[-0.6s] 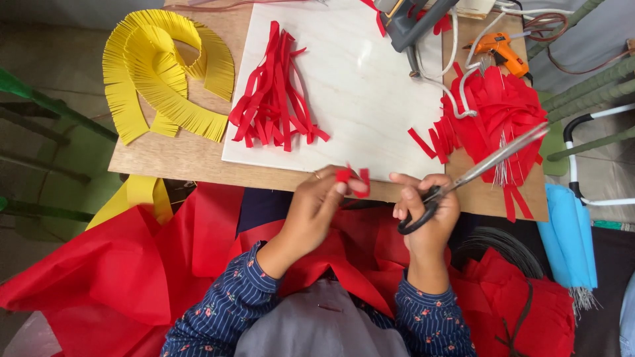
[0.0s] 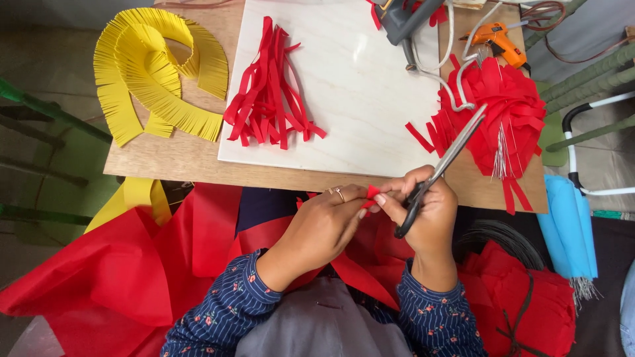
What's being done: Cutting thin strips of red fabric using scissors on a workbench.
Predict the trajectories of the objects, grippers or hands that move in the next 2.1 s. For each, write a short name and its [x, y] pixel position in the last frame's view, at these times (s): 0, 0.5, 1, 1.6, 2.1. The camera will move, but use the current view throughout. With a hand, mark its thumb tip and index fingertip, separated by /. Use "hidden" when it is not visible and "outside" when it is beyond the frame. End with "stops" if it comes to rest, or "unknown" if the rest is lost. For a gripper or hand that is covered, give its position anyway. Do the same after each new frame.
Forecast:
black-handled scissors: [440, 171] [447, 170] [526, 253] [447, 206] [447, 184]
thin red fabric strip: [372, 194] [372, 198] [369, 221] [356, 193] [362, 205]
left hand: [367, 209]/[367, 211] [363, 210]/[367, 216] [299, 163]/[316, 172] [353, 196]/[362, 206] [361, 204]/[362, 220]
right hand: [373, 197]/[400, 193] [378, 194]/[412, 192] [422, 267]/[464, 256] [357, 190]/[397, 196] [362, 194]/[396, 189]

